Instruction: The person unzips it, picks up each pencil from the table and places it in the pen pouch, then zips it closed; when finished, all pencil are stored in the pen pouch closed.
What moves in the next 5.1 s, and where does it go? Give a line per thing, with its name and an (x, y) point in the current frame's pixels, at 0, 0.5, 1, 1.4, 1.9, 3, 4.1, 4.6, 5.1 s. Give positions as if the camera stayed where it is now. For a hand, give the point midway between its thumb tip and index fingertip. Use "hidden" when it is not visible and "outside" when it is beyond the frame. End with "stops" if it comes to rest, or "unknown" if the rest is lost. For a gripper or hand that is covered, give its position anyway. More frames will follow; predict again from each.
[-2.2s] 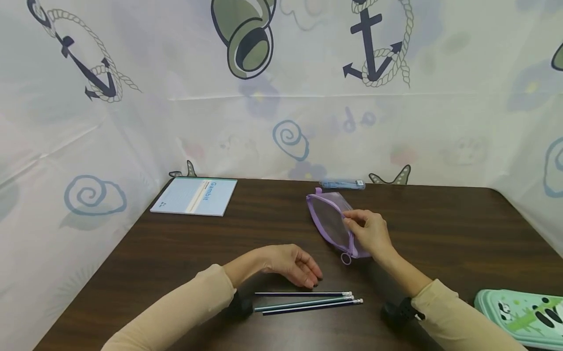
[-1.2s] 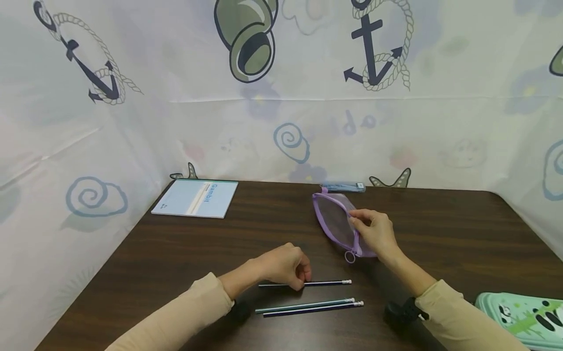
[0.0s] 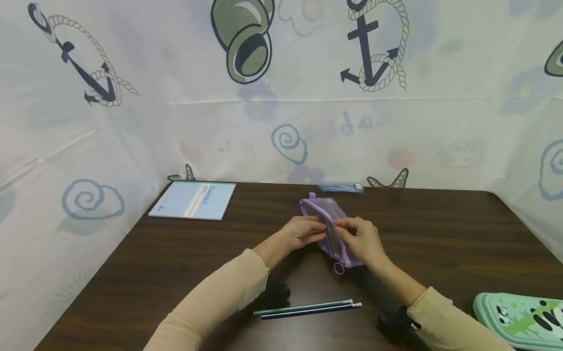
teal pencil: (303, 307) (303, 307) (303, 307) (303, 307) (303, 300) (318, 238) (334, 240) hidden hidden
left hand: (316, 222) (322, 226) (322, 238) (307, 302) (301, 297) (311, 226) (320, 225) (324, 227) (319, 269)

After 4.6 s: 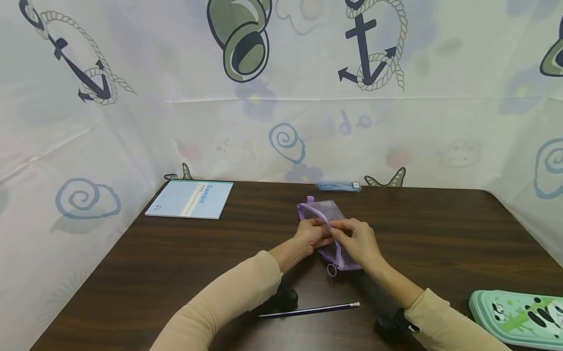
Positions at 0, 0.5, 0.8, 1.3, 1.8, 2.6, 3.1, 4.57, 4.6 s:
dark blue pencil: (310, 311) (310, 311) (310, 311) (308, 305) (303, 291) (322, 237) (334, 242) hidden hidden
left hand: (322, 226) (317, 269) (304, 304) (298, 305) (295, 289) (313, 225) (321, 225) (329, 232) (329, 232)
right hand: (324, 227) (334, 224) (334, 224) (336, 224) (337, 224) (332, 226) stops

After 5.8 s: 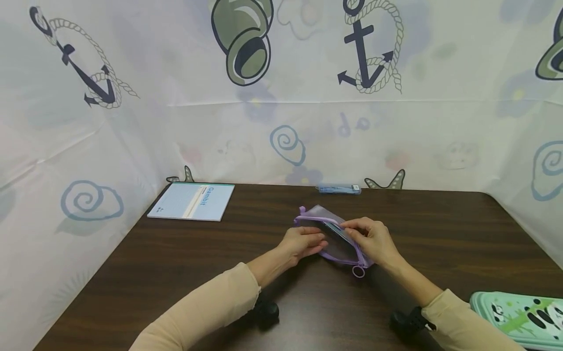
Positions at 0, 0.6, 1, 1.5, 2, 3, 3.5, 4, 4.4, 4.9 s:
purple mesh pen pouch: (335, 237) (336, 237) (338, 235) (341, 237) (340, 236) (335, 236) (334, 233) (337, 226) stops
left hand: (315, 234) (314, 233) (290, 215) (296, 222) (293, 223) (287, 225) (283, 225) (294, 216) (348, 253) (355, 258)
right hand: (336, 229) (338, 228) (342, 225) (344, 226) (356, 226) (369, 246) (365, 242) (365, 234) stops

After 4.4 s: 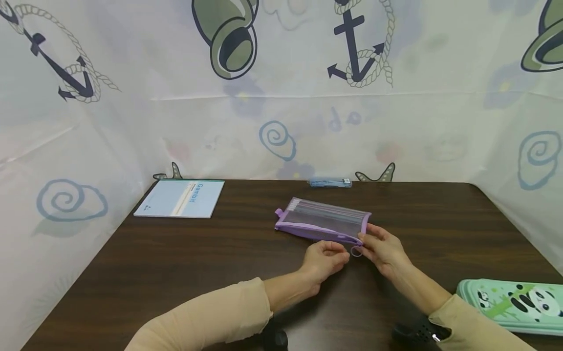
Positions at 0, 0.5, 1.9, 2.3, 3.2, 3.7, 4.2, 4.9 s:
left hand: (339, 250) (346, 254) (328, 238) (315, 233) (276, 222) (268, 221) (273, 218) (270, 224)
right hand: (354, 230) (355, 230) (357, 229) (361, 228) (362, 226) (365, 225) (364, 226) (357, 223)

